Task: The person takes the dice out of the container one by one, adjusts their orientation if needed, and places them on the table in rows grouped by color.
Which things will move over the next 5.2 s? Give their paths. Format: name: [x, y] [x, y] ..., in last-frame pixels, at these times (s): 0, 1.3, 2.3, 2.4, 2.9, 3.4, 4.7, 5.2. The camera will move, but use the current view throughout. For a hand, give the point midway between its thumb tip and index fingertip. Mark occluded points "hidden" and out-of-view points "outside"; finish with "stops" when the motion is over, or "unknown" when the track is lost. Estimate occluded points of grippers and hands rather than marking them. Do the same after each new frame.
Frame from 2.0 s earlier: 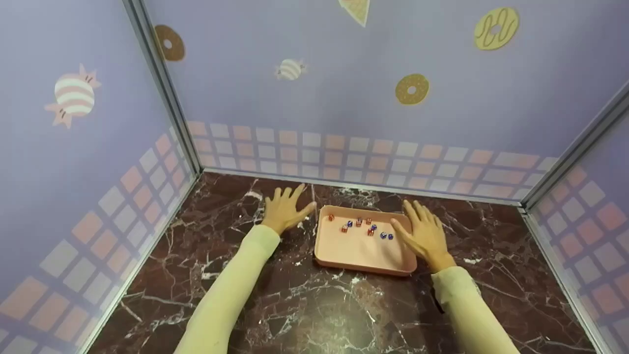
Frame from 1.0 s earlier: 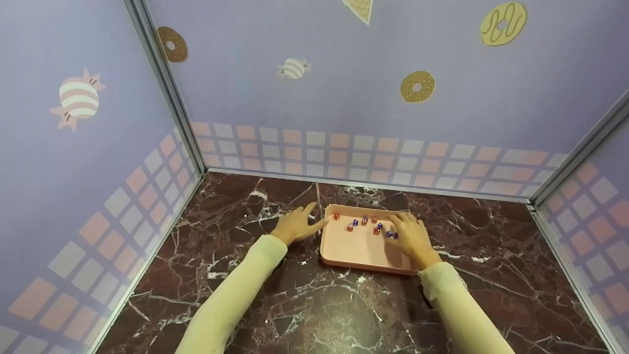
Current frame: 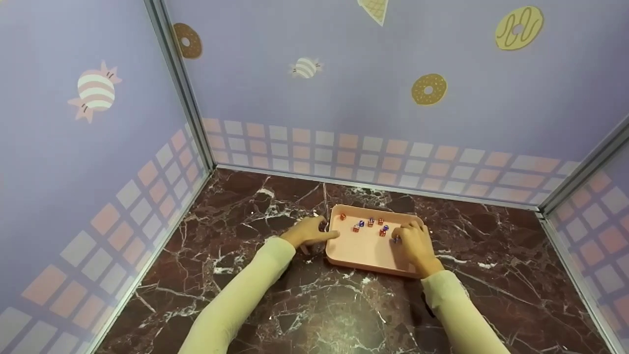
blue die: hidden hidden hidden hidden [344, 260] hidden [336, 285] [336, 285]
right hand: [392, 234] [393, 242] [379, 235] [373, 235] [339, 256] [330, 273] [341, 249] [361, 222]

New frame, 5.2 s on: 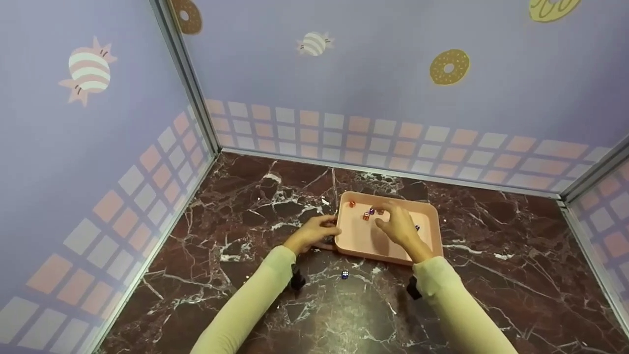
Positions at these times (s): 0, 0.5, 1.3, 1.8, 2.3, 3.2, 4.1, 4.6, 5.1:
blue die: [371, 211] [371, 211] [372, 216] [373, 219] [374, 241] [366, 274] stops
right hand: [372, 210] [368, 207] [367, 214] [368, 216] [368, 238] [359, 273] [362, 255] [397, 225] [413, 223]

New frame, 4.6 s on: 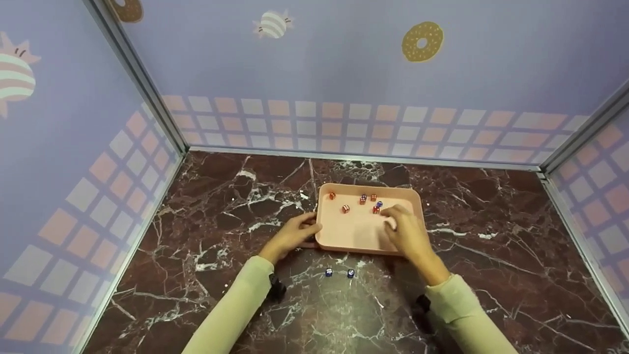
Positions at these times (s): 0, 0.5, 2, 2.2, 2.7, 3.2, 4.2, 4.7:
blue die: [399, 215] [399, 214] [394, 226] [388, 234] [376, 265] hidden hidden [371, 277]
right hand: [378, 216] [396, 210] [387, 221] [382, 230] [368, 264] [365, 273] [359, 265] [370, 232]

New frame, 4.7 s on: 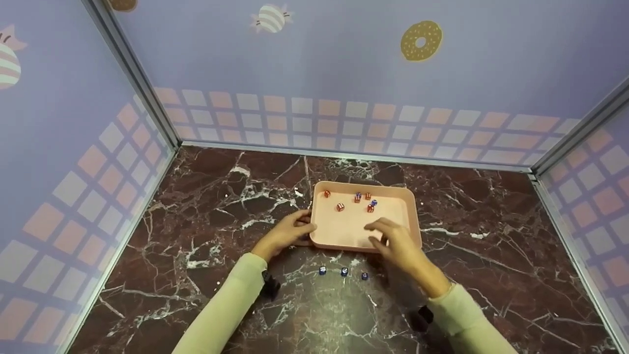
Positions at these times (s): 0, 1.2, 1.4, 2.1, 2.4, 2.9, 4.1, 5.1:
blue die: [374, 203] [374, 203] [373, 202] hidden hidden hidden [384, 276] hidden
right hand: [364, 231] [373, 200] [371, 199] [379, 209] [380, 220] [380, 236] [378, 270] [375, 268]

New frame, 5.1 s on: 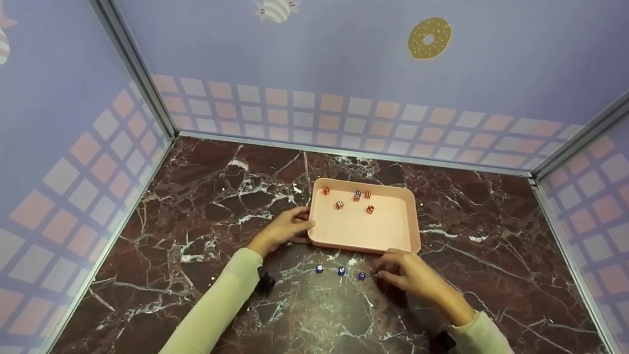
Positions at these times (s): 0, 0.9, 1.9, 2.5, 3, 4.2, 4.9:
blue die: [358, 194] [358, 194] [359, 195] hidden hidden [410, 273] [408, 277]
right hand: [373, 268] [363, 197] [359, 195] [359, 201] [362, 205] [405, 271] [398, 271]

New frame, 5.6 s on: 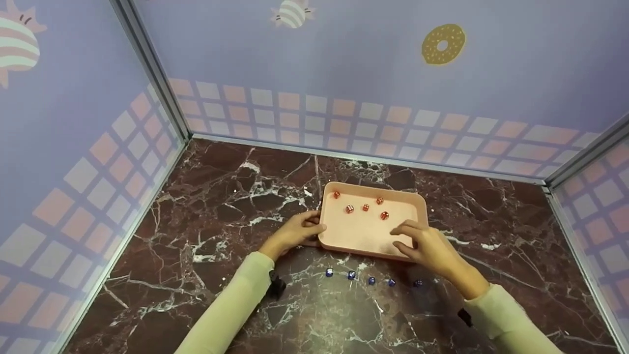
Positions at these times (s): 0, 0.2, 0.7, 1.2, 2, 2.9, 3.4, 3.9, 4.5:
red die: [350, 208] [350, 208] [350, 208] [350, 208] [349, 220] [340, 241] [334, 255] [327, 292] [327, 293]
right hand: [389, 235] [378, 228] [357, 215] [349, 206] [349, 219] [351, 230] [330, 255] [323, 288] [324, 269]

